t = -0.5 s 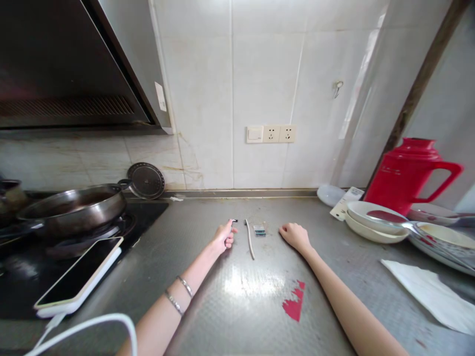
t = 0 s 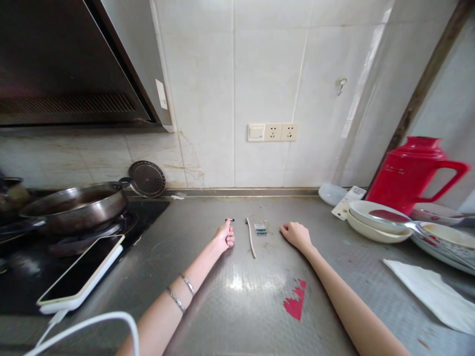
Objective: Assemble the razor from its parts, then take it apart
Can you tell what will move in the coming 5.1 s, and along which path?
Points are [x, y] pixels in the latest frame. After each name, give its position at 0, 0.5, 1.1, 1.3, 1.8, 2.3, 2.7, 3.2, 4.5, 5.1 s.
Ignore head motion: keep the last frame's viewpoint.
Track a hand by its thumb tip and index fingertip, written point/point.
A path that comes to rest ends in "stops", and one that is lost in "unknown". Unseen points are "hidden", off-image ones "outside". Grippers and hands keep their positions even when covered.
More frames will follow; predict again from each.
black and silver razor handle: [227, 232] [227, 232] [236, 219] stops
dark razor blade cartridge: [231, 220] [233, 219] [238, 209] stops
left hand: [230, 218]/[230, 230] [231, 220]/[231, 230] [237, 213]/[236, 229] [240, 215]/[238, 230] stops
right hand: [283, 227]/[286, 235] [283, 227]/[286, 235] [250, 209]/[247, 210] stops

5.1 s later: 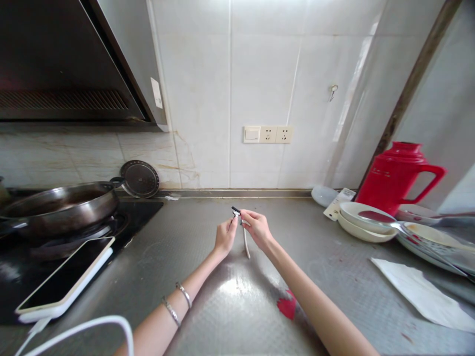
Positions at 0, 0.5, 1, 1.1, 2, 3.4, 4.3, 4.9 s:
dark razor blade cartridge: [236, 210] [236, 210] [235, 210] [236, 210] [235, 228] hidden hidden hidden
white toothbrush: [246, 238] [246, 238] [246, 238] [246, 238] [246, 238] [256, 208] [259, 203] [261, 206]
left hand: [236, 218]/[235, 231] [236, 218]/[235, 231] [235, 218]/[234, 232] [235, 218]/[235, 232] [231, 217]/[232, 230] [240, 222]/[240, 221] stops
right hand: [243, 212]/[238, 212] [242, 212]/[239, 212] [243, 211]/[239, 213] [243, 212]/[239, 213] [237, 229]/[235, 225] [264, 216]/[256, 210] stops

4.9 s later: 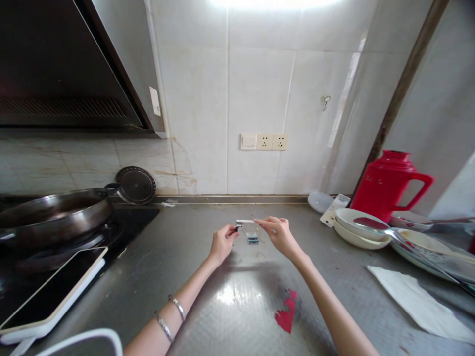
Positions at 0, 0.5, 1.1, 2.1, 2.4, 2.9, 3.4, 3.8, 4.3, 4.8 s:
white toothbrush: [257, 222] [257, 219] [255, 227] [258, 226] [259, 226] [258, 227] [257, 232] [257, 233] [263, 223] [258, 238]
right hand: [263, 225]/[254, 221] [264, 223]/[256, 217] [262, 227]/[254, 223] [261, 226]/[256, 222] [261, 226]/[255, 221] [263, 227]/[257, 222] [262, 232]/[255, 227] [261, 233]/[254, 228] [264, 223]/[259, 215] [251, 235]/[249, 222]

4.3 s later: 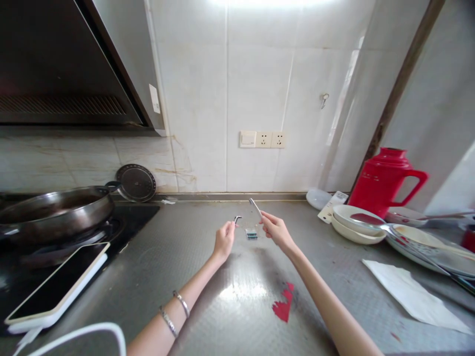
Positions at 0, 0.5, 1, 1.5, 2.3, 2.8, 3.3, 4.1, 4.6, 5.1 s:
black and silver razor handle: [234, 225] [231, 226] [233, 228] [232, 228] [233, 229] [233, 229] [234, 228] [233, 227] [234, 234] [235, 240]
white toothbrush: [261, 215] [254, 227] [256, 236] [250, 241] [250, 242] [249, 246] [245, 249] [241, 249] [258, 220] [258, 225]
right hand: [262, 218]/[258, 211] [250, 230]/[248, 218] [250, 238]/[250, 226] [247, 244]/[247, 230] [246, 244]/[248, 230] [245, 247]/[248, 233] [243, 250]/[246, 236] [238, 250]/[241, 234] [258, 213]/[259, 229] [258, 220]/[262, 234]

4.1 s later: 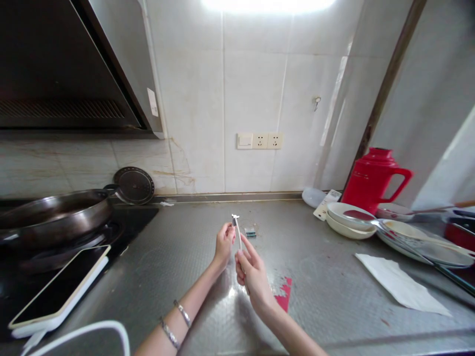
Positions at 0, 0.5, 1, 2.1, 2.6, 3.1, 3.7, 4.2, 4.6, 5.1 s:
black and silver razor handle: [232, 226] [234, 233] [235, 239] [237, 240] [236, 237] [236, 234] [235, 231] [235, 231] [235, 232] [232, 234]
white toothbrush: [241, 247] [256, 219] [257, 224] [258, 226] [260, 222] [259, 223] [262, 223] [262, 223] [265, 220] [239, 230]
left hand: [236, 227]/[237, 230] [234, 226]/[239, 231] [236, 229]/[240, 237] [242, 234]/[240, 240] [244, 232]/[244, 237] [244, 234]/[245, 237] [244, 231]/[246, 232] [243, 231]/[246, 231] [240, 228]/[243, 228] [239, 229]/[238, 232]
right hand: [239, 248]/[241, 233] [257, 212]/[258, 227] [256, 219]/[261, 232] [256, 219]/[259, 233] [261, 217]/[263, 229] [260, 215]/[267, 229] [262, 216]/[270, 229] [262, 215]/[270, 229] [264, 214]/[268, 227] [237, 229]/[234, 235]

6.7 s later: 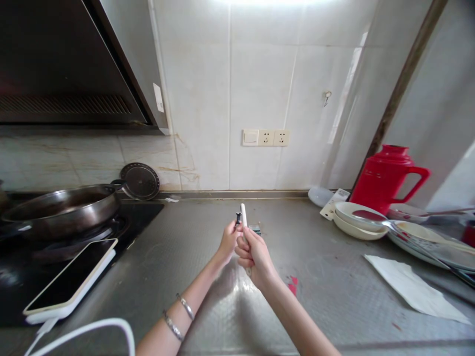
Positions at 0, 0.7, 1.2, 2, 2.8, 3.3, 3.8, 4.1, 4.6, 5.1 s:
black and silver razor handle: [237, 226] [234, 234] [237, 239] [239, 241] [240, 240] [240, 238] [241, 242] [240, 240] [240, 237] [238, 235]
white toothbrush: [246, 229] [256, 215] [255, 223] [253, 224] [258, 224] [260, 221] [256, 224] [258, 224] [262, 216] [262, 216]
left hand: [245, 225]/[241, 231] [241, 223]/[240, 230] [246, 227]/[244, 236] [246, 229]/[245, 236] [249, 229]/[246, 237] [248, 230]/[246, 237] [250, 230]/[248, 238] [248, 228]/[246, 236] [247, 226]/[246, 234] [245, 226]/[244, 233]
right hand: [243, 228]/[241, 235] [254, 210]/[256, 224] [252, 219]/[260, 231] [251, 221]/[261, 232] [257, 220]/[264, 231] [256, 219]/[265, 230] [255, 219]/[263, 230] [255, 220]/[262, 231] [261, 214]/[258, 223] [258, 217]/[256, 217]

